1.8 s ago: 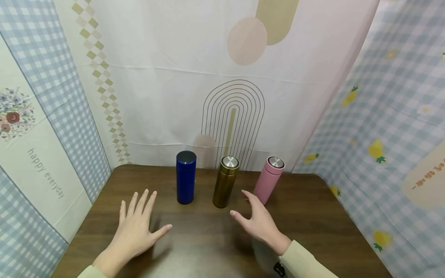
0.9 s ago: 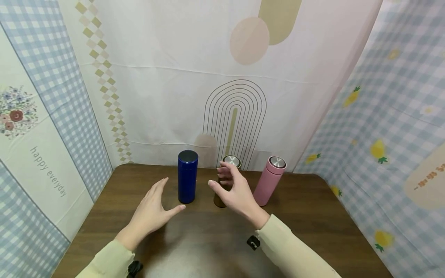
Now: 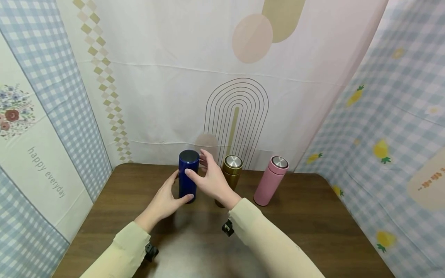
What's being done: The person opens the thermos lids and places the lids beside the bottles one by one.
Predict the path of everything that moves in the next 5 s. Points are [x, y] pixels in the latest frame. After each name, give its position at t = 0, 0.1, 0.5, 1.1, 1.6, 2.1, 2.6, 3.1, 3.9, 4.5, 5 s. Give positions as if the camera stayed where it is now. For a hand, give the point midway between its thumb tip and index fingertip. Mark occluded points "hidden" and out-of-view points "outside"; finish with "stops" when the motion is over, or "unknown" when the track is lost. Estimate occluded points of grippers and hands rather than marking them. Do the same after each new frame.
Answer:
blue thermos bottle: [187, 184] [187, 184] [187, 186] [190, 197] [192, 203] [187, 217] [184, 218] [183, 215] [186, 218] [190, 218] [190, 218]
blue thermos lid: [189, 158] [190, 158] [190, 162] [197, 179] [212, 187] [218, 203] [213, 208] [220, 206] [220, 205] [224, 206] [225, 206]
left hand: [186, 182] [188, 182] [188, 184] [192, 194] [196, 205] [190, 219] [182, 220] [188, 213] [189, 218] [193, 217] [194, 218]
right hand: [196, 159] [196, 160] [194, 161] [195, 179] [210, 189] [217, 204] [214, 204] [218, 200] [216, 201] [220, 201] [222, 202]

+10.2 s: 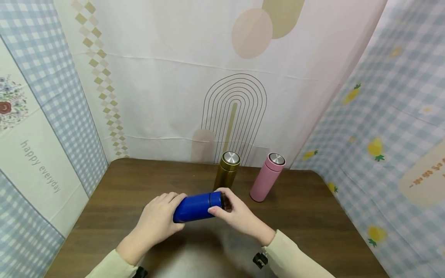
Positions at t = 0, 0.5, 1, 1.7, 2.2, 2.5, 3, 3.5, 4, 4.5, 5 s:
blue thermos lid: [217, 202] [215, 201] [213, 201] [213, 204] [213, 203] [211, 202] [211, 202] [213, 204] [212, 202] [214, 206] [214, 211]

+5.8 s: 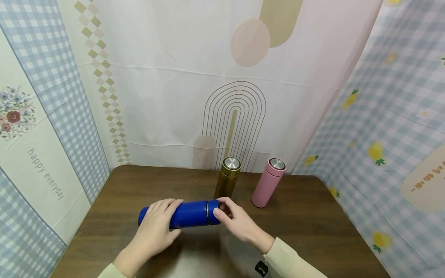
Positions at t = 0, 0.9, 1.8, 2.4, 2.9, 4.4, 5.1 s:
blue thermos bottle: [175, 215] [174, 216] [176, 218] [174, 216] [174, 213] [177, 187] [174, 185]
blue thermos lid: [214, 210] [214, 211] [215, 215] [217, 213] [221, 213] [211, 218] [199, 221]
left hand: [185, 214] [185, 215] [185, 217] [181, 215] [178, 213] [180, 186] [177, 182]
right hand: [217, 206] [213, 209] [214, 211] [215, 213] [218, 211] [210, 215] [197, 219]

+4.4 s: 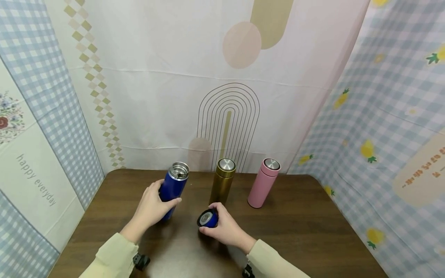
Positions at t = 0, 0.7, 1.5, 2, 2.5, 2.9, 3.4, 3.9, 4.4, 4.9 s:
blue thermos lid: [207, 220] [195, 221] [191, 223] [191, 232] stops
gold thermos bottle: [220, 188] [220, 188] [220, 188] [220, 188] [220, 188] [220, 188] [220, 188] [221, 191] [221, 193] [219, 199]
gold thermos lid: [225, 168] [225, 168] [225, 168] [225, 168] [225, 168] [225, 168] [225, 168] [226, 167] [227, 170] [226, 177]
left hand: [175, 189] [172, 184] [168, 187] [163, 194] [171, 203] [187, 202] [208, 193] [218, 186] [219, 190] [218, 196]
right hand: [206, 217] [193, 222] [189, 226] [194, 220] [220, 203] [231, 192] [234, 178] [232, 170] [229, 171] [226, 179]

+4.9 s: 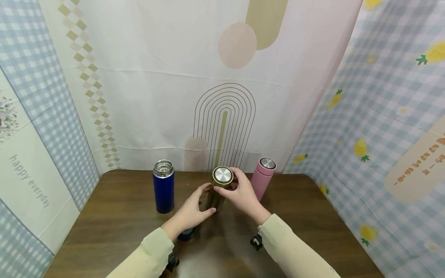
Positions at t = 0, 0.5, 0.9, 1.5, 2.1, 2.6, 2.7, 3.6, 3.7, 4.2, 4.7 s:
gold thermos bottle: [216, 198] [209, 194] [202, 199] [191, 212] [188, 216] [187, 217] [187, 217] [182, 220] [181, 219] [178, 220] [177, 221]
gold thermos lid: [222, 177] [225, 174] [219, 180] [214, 195] [214, 203] [214, 203] [214, 203] [210, 207] [209, 206] [209, 208] [211, 210]
left hand: [214, 195] [212, 193] [209, 198] [194, 210] [191, 215] [191, 217] stops
right hand: [222, 178] [224, 177] [217, 183] [216, 193] [210, 200] [210, 202] [210, 202] [205, 205] [206, 204] [210, 202] [211, 205]

